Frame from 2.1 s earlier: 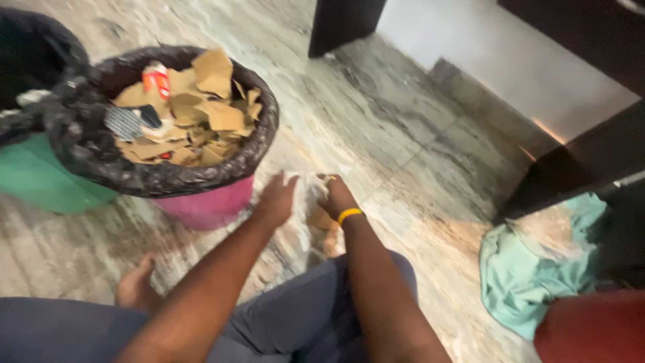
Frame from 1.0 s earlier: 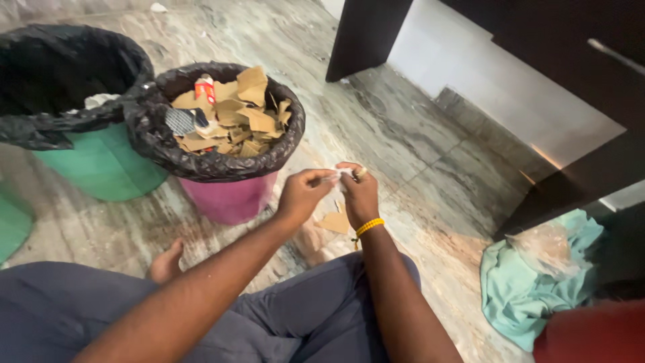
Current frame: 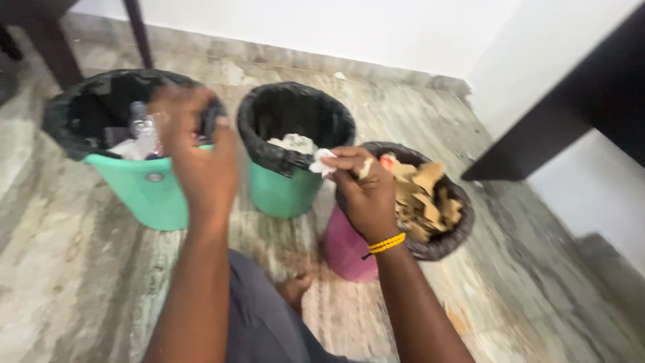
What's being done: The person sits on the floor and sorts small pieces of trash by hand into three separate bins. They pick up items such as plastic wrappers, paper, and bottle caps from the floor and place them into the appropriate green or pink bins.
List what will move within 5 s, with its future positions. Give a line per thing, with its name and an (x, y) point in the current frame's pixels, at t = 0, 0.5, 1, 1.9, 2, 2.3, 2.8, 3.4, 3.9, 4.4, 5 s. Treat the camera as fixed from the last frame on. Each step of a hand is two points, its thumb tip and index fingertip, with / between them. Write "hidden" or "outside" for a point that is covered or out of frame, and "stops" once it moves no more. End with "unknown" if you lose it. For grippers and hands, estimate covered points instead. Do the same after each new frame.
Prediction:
small white plastic wrapper: (322, 162) (233, 157) (183, 141) (184, 154) (181, 151) (179, 152) (168, 147) (185, 151) hidden hidden hidden
large green bin of plastic waste: (139, 146) (161, 156) (174, 176) stops
left hand: (222, 122)/(209, 93) (100, 154)/(51, 119) (173, 144)/(176, 131) (178, 150)/(176, 146) (176, 149)/(174, 144) (171, 154)/(173, 146) (166, 149)/(164, 141) (182, 148)/(180, 148) (247, 134)/(243, 136) (371, 188)/(358, 188) (425, 307)/(436, 289)
right hand: (334, 172)/(324, 160) (236, 164)/(237, 157) (195, 145)/(197, 138) (189, 166)/(179, 146) (186, 165)/(179, 144) (183, 153)/(185, 149) (177, 158)/(174, 147) (187, 173)/(190, 167) (241, 161)/(242, 142) (350, 206)/(353, 199) (482, 261)/(478, 257)

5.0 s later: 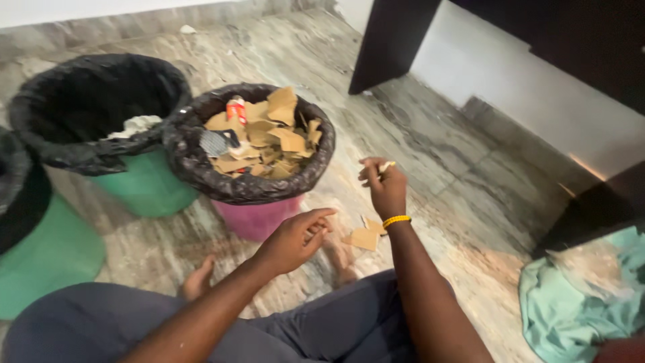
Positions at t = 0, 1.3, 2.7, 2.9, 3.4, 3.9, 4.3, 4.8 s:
narrow brown cardboard scrap: (376, 226) (358, 210) (249, 129) (256, 143) (248, 124) hidden hidden hidden
flat brown cardboard scrap: (363, 239) (363, 239) (363, 239) (363, 239) (363, 239) (363, 239) (363, 239) (328, 235)
left hand: (324, 237)/(330, 215) (356, 215)/(354, 204) (238, 147)/(246, 143) (250, 150)/(247, 152) (247, 133)/(254, 125) (283, 85)/(287, 71) (377, 170)/(378, 158) (317, 231)/(315, 224)
right hand: (366, 167)/(364, 165) (364, 208)/(361, 205) (272, 132)/(273, 133) (273, 139)/(273, 139) (272, 128)/(271, 126) (287, 90)/(285, 82) (355, 172)/(353, 165) (334, 248)/(331, 226)

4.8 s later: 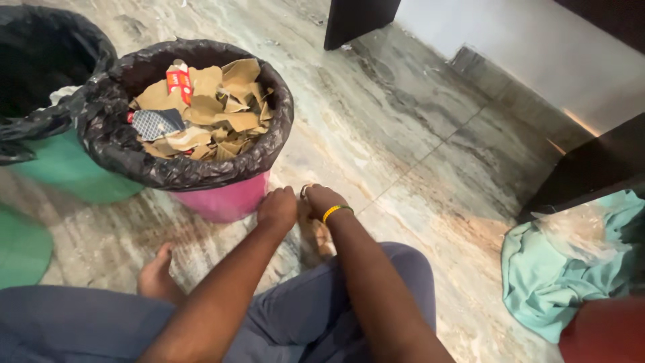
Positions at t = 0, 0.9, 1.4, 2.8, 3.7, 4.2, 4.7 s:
flat brown cardboard scrap: (301, 208) (325, 175) (324, 156) (169, 78) (149, 59) (226, 122) hidden
left hand: (290, 204)/(288, 197) (305, 171)/(311, 167) (320, 160)/(316, 154) (158, 90)/(172, 55) (155, 65)/(150, 57) (209, 148)/(210, 137) (52, 101)/(16, 39)
right hand: (311, 221)/(306, 198) (337, 172)/(329, 170) (338, 157)/(342, 142) (195, 71)/(196, 63) (148, 57)/(157, 53) (239, 105)/(242, 106) (176, 174)/(176, 138)

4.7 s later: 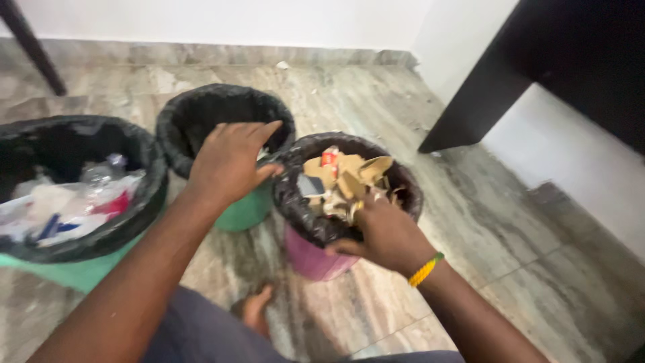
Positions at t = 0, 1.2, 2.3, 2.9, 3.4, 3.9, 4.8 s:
large green bin of plastic waste: (76, 200) (54, 213) (82, 220) stops
small green bin of white paper: (227, 149) (245, 201) (253, 202) (238, 195) stops
pink bin of cardboard scraps: (343, 202) (381, 213) stops
left hand: (278, 168)/(277, 126) (91, 257)/(85, 243) (79, 290)/(79, 266) (82, 259)/(86, 240) (163, 264)/(167, 245) (244, 254)/(252, 229) (301, 250)/(310, 228)
right hand: (340, 244)/(342, 214) (258, 255)/(243, 241) (260, 277)/(247, 249) (135, 261)/(131, 228) (179, 265)/(177, 244) (252, 251)/(259, 231) (310, 248)/(316, 227)

